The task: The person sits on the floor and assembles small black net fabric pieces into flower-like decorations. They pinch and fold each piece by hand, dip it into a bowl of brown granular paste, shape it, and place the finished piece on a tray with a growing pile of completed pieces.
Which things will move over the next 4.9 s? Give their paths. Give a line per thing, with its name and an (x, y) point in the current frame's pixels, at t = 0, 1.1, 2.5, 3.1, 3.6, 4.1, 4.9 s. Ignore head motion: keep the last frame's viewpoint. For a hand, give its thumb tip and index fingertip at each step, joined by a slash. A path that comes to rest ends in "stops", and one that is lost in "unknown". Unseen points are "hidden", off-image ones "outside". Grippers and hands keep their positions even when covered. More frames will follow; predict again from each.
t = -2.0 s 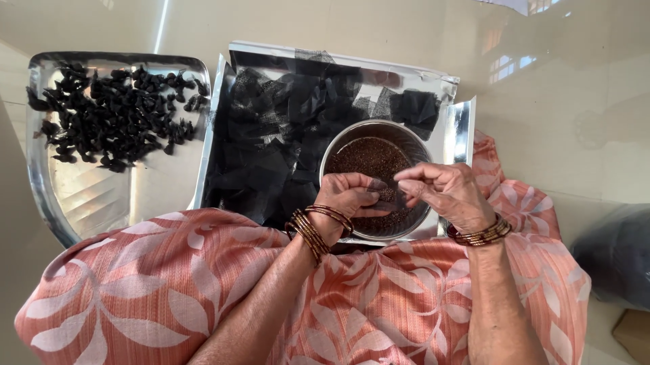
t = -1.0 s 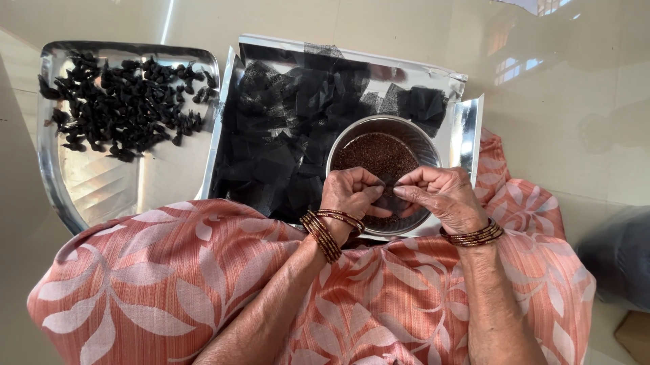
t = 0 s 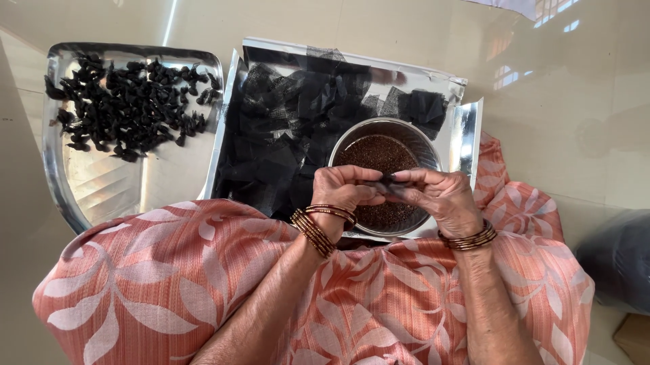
black net fabric piece: (387, 185) (384, 191) (398, 184) (413, 184) (406, 187) (415, 196) (411, 211)
left hand: (372, 187)/(378, 174) (373, 190)/(374, 188) (396, 175)/(396, 180) (403, 181)/(400, 180) (405, 191)/(400, 186) (410, 196)/(404, 192) (402, 206)/(403, 204)
right hand: (403, 193)/(397, 177) (387, 197)/(384, 191) (394, 191)/(388, 186) (416, 188)/(414, 183) (411, 190)/(410, 182) (412, 206)/(407, 185) (426, 231)/(406, 209)

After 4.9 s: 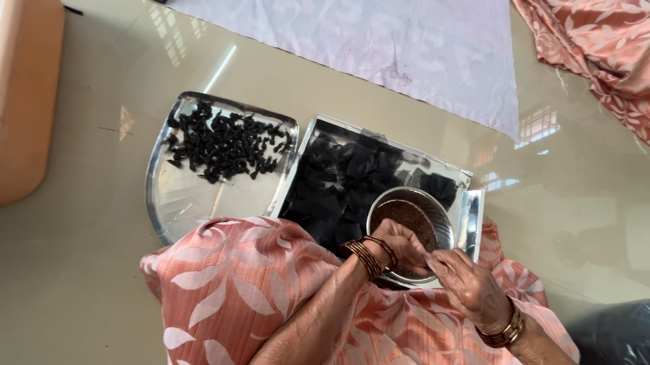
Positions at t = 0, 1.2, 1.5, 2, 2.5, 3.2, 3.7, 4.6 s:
black net fabric piece: (428, 259) (438, 256) (443, 253) (440, 254) (433, 263) (443, 268) (429, 275) (428, 271)
left hand: (419, 255)/(420, 253) (426, 253)/(427, 249) (429, 249)/(427, 248) (429, 251)/(427, 248) (424, 259)/(425, 255) (433, 264)/(438, 268) (424, 277)/(426, 274) (423, 273)/(426, 271)
right hand: (441, 277)/(428, 253) (452, 263)/(443, 251) (435, 264)/(435, 251) (446, 258)/(443, 245) (436, 271)/(425, 246) (446, 270)/(441, 277) (447, 296)/(428, 266) (429, 285)/(433, 255)

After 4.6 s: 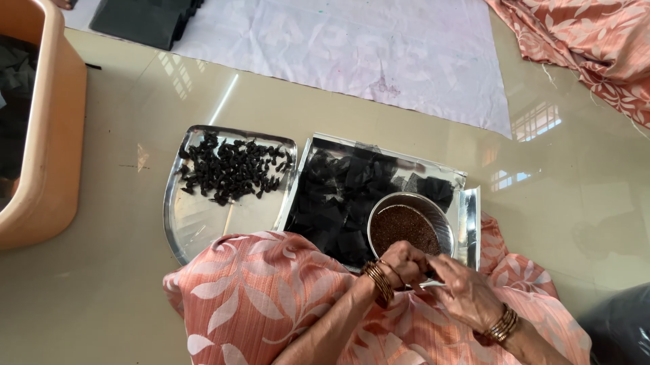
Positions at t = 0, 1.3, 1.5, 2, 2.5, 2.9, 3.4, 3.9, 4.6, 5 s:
left hand: (423, 273)/(425, 271) (417, 270)/(421, 267) (422, 280)/(428, 277) (422, 274)/(424, 273) (422, 259)/(421, 258) (421, 264)/(420, 263) (423, 262)/(421, 261) (422, 278)/(425, 271) (424, 273)/(434, 260) (429, 268)/(430, 270)
right hand: (429, 284)/(430, 254) (443, 279)/(428, 252) (446, 290)/(426, 261) (438, 290)/(431, 268) (443, 264)/(437, 261) (439, 273)/(434, 261) (431, 266)/(434, 269) (431, 274)/(426, 276) (432, 258)/(440, 270) (440, 261)/(438, 259)

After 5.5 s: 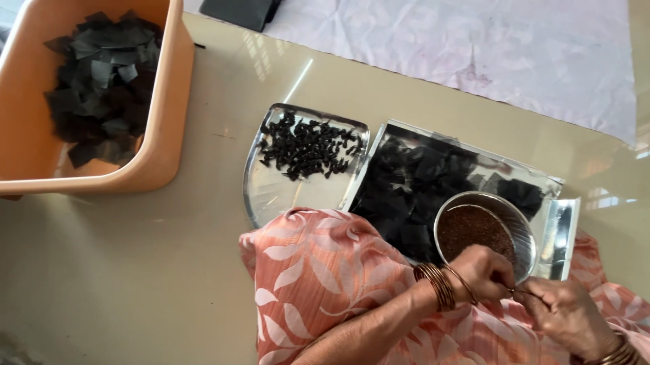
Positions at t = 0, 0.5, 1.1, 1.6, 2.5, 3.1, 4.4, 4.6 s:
black net fabric piece: (513, 290) (499, 278) (511, 269) hidden hidden hidden hidden hidden
left hand: (504, 293)/(512, 287) (493, 283)/(497, 281) (500, 274)/(507, 276) (278, 157)/(270, 160) (287, 179)/(284, 183) (331, 180)/(309, 157) (435, 248)/(431, 241) (421, 188)/(422, 174)
right hand: (521, 291)/(521, 284) (510, 282)/(510, 271) (511, 277)/(512, 280) (543, 280)/(533, 281) (539, 292)/(531, 300) (522, 317)/(517, 321) (475, 249)/(483, 252) (463, 248)/(475, 235)

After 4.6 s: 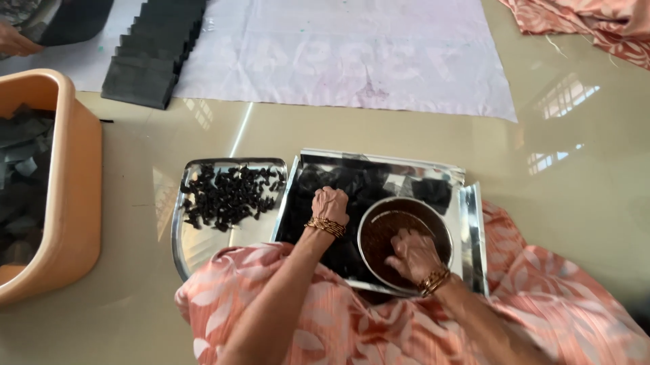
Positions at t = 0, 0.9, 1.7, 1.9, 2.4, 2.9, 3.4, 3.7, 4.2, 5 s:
black net fabric piece: hidden (360, 177) (329, 179) (335, 180) (350, 178) (345, 181) (345, 177) (343, 180) (374, 186) (376, 207)
left hand: (340, 212)/(337, 199) (345, 175)/(344, 180) (317, 176)/(319, 181) (323, 180)/(321, 181) (336, 176)/(329, 178) (328, 181)/(316, 184) (331, 179)/(326, 179) (336, 180)/(331, 181) (317, 172)/(311, 170) (368, 202)/(370, 201)
right hand: (388, 261)/(396, 246) (402, 252)/(403, 252) (405, 248)/(413, 254) (391, 249)/(397, 234) (368, 185)/(367, 189) (366, 190)/(368, 194) (368, 184)/(368, 183) (352, 185)/(354, 171) (370, 187)/(370, 193) (374, 207)/(371, 209)

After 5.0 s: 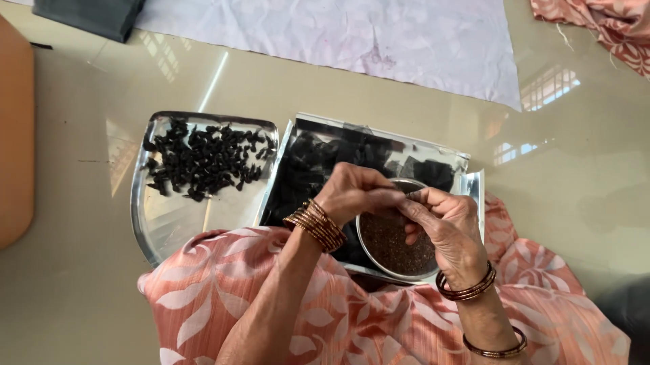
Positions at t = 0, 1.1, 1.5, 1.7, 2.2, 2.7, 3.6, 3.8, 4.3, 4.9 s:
black net fabric piece: (404, 201) (393, 212) (386, 214) (387, 218) (399, 227) (402, 229) (412, 232) (414, 232) (408, 236) (408, 234)
left hand: (396, 195)/(394, 192) (387, 200)/(379, 201) (386, 201)/(385, 195) (391, 206)/(387, 204) (397, 228)/(404, 220) (398, 228)/(407, 222) (401, 230)/(406, 223) (397, 230)/(398, 224) (400, 229)/(402, 228) (398, 223)/(401, 224)
right hand: (404, 201)/(398, 203) (388, 262)/(390, 257) (399, 243)/(399, 248) (416, 240)/(413, 240) (413, 226)/(407, 220) (418, 228)/(423, 242) (421, 228)/(421, 231) (427, 223)/(426, 227) (417, 230)/(417, 228) (421, 229)/(417, 224)

